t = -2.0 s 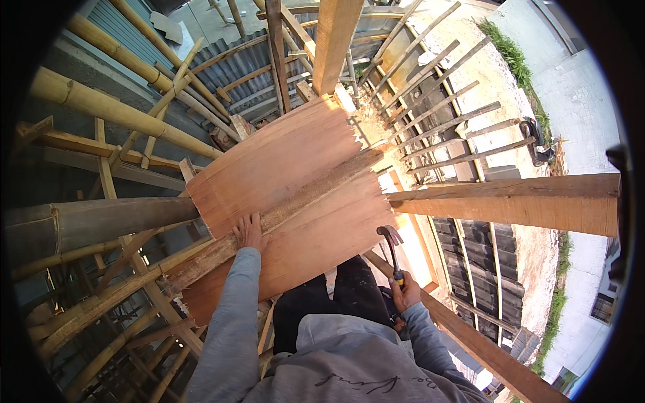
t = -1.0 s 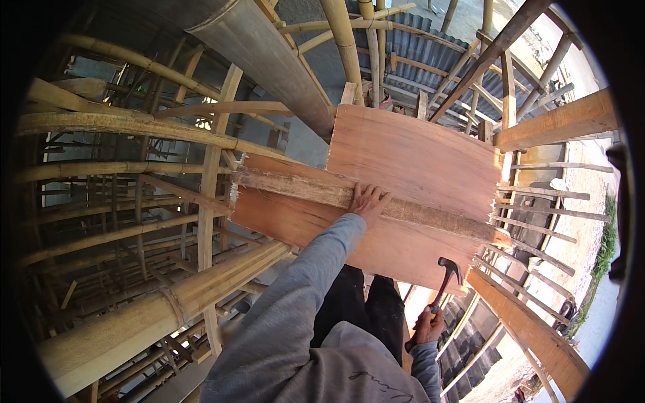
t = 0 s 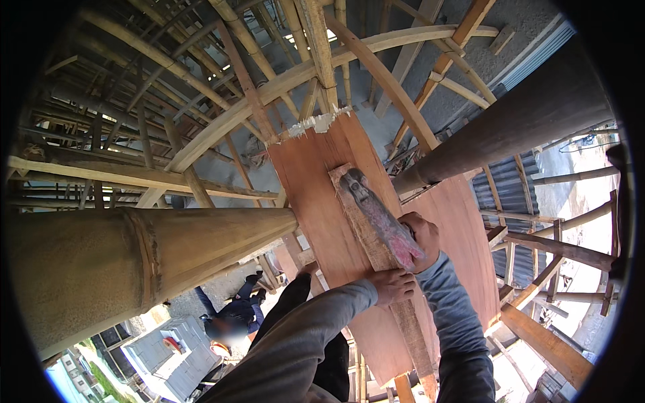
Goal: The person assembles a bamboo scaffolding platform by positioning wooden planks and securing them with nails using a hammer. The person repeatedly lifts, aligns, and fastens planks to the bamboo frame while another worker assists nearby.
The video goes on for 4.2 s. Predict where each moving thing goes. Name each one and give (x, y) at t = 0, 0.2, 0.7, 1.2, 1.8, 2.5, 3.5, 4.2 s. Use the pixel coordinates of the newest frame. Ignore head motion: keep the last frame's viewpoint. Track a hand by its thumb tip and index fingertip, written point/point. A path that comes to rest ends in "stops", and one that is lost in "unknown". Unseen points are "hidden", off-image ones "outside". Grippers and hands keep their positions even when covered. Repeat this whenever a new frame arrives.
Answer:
long wooden beam: (393, 282) (390, 278) (390, 274) (387, 276) (397, 287) (405, 270) hidden (407, 272)
claw hammer: (388, 227) (394, 194) (392, 194) (384, 198) (400, 390) (414, 392) (435, 354) (421, 362)
left hand: (387, 306)/(407, 288) (389, 307)/(405, 290) (389, 304)/(406, 289) (385, 307)/(401, 292) (364, 264)/(393, 243) (369, 247)/(401, 231) unknown
right hand: (388, 236)/(399, 221) (401, 217)/(409, 202) (390, 218)/(399, 204) (384, 221)/(393, 210) (396, 390)/(389, 388) (411, 388)/(405, 384) (415, 363)/(420, 367) (404, 359)/(402, 364)

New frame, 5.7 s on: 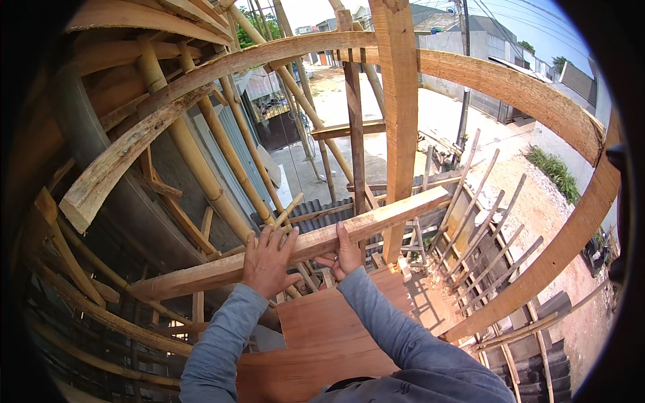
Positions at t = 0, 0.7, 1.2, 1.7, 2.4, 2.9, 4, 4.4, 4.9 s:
long wooden beam: (300, 247) (288, 243) (282, 244) (282, 244) (285, 251) (295, 243) (290, 232) (280, 232) (275, 233)
left hand: (296, 266)/(295, 233) (283, 255)/(285, 232) (295, 259)/(287, 235) (211, 267)/(210, 273) (218, 276)/(216, 281) (207, 272)/(208, 272) (195, 262)/(198, 270) (192, 259)/(195, 266) (190, 266)/(191, 266)
right hand: (340, 227)/(329, 235) (333, 219)/(327, 225) (336, 218)/(329, 222) (335, 215)/(330, 219) (335, 223)/(331, 226) (337, 218)/(330, 228) (338, 205)/(329, 215) (338, 204)/(331, 210) (329, 207)/(328, 207)

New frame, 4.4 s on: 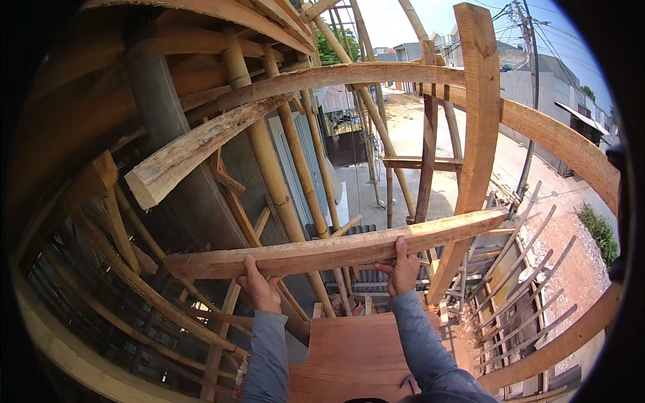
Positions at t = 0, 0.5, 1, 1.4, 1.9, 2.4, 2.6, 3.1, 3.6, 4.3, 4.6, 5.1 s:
long wooden beam: (341, 251) (335, 251) (355, 251) (352, 260) (332, 272) (334, 276) (336, 274) (332, 272) (327, 274) (345, 270) (345, 270) (338, 270)
left hand: (246, 255)/(246, 262) (243, 261)/(242, 261) (244, 271)/(249, 266) (245, 273)/(253, 267) (259, 284)/(256, 276) (262, 291)/(260, 280) (259, 290)/(263, 279) (261, 284)/(267, 277) (264, 285)/(268, 277) (260, 284)/(270, 277) stops
right hand: (403, 236)/(393, 241) (394, 238)/(392, 237) (385, 246)/(394, 242) (384, 255)/(390, 253) (394, 258)/(394, 255) (394, 263)/(394, 259) (395, 261)/(394, 259) (394, 257)/(392, 256) stops

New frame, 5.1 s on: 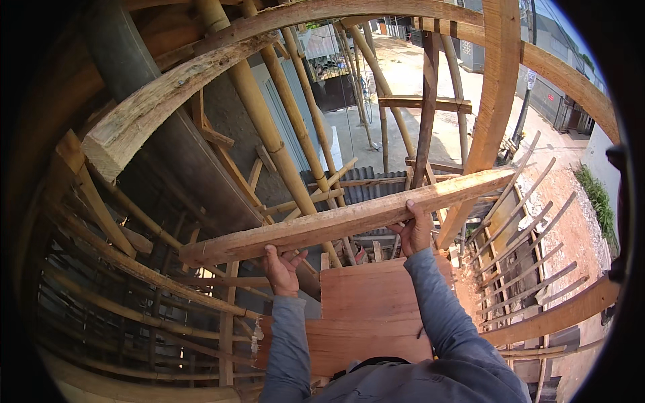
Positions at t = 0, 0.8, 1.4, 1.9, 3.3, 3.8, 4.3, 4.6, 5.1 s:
long wooden beam: (351, 219) (374, 213) (353, 217) (386, 202) (378, 192) (349, 207) (350, 214) (349, 215) (382, 203)
left hand: (264, 245)/(271, 235) (350, 230)/(350, 214) (371, 228)/(354, 204) (358, 220)/(343, 198) (345, 211)/(333, 192) (355, 215)/(341, 192) (371, 221)/(342, 198) (364, 219)/(340, 199) (361, 223)/(334, 199)
right hand: (411, 203)/(409, 197) (406, 202)/(406, 199) (411, 204)/(409, 200) (416, 362)/(422, 360) outside unknown

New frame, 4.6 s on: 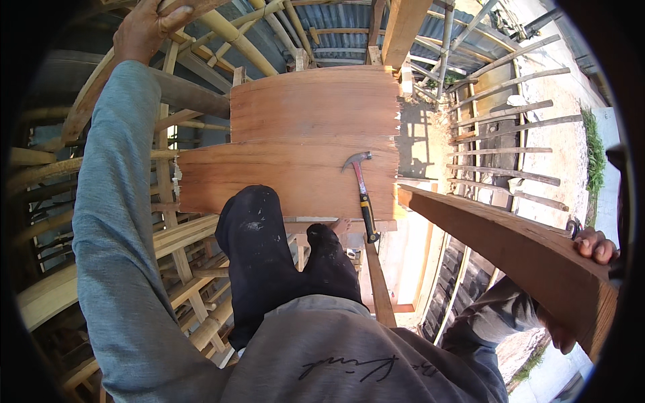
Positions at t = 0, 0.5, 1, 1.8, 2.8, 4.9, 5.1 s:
long wooden beam: (176, 12) outside outside (303, 0) (250, 30) (235, 50) (243, 46)
left hand: (194, 9)/(167, 0) (202, 15)/(171, 3) (195, 21)/(170, 5) (177, 36)/(173, 20) (204, 63)/(196, 41) (98, 113)/(126, 120) (105, 106)/(130, 113)
right hand: (536, 366)/(614, 259) (529, 340)/(600, 250) (585, 312)/(595, 260) (562, 352)/(584, 307) (483, 301)/(472, 289) outside/(306, 14) outside/(314, 18)

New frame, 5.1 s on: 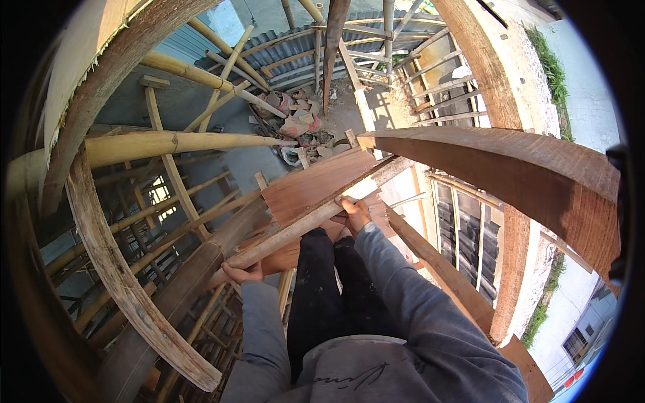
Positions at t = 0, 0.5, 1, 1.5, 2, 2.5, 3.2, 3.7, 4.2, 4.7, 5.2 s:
long wooden beam: (312, 220) (308, 224) (281, 233) (323, 191) (331, 189) (323, 187) (312, 204) (338, 177) (352, 159) (353, 153) (349, 168)
left hand: (221, 264)/(231, 255) (234, 271)/(237, 258) (241, 266)/(236, 261) (257, 251)/(253, 237) (343, 254)/(344, 247) (254, 252)/(245, 224) (269, 249)/(262, 220) (317, 254)/(310, 225) (307, 204)/(313, 164) (312, 211)/(316, 172) (314, 217)/(322, 182)
right hand: (337, 196)/(341, 195) (344, 197)/(353, 187) (370, 195)/(351, 170) (340, 196)/(343, 181) (331, 192)/(339, 177) (335, 189)/(341, 172) (338, 200)/(336, 173) (324, 197)/(340, 163) (337, 197)/(346, 169) (360, 227)/(367, 223) (364, 210)/(368, 207)

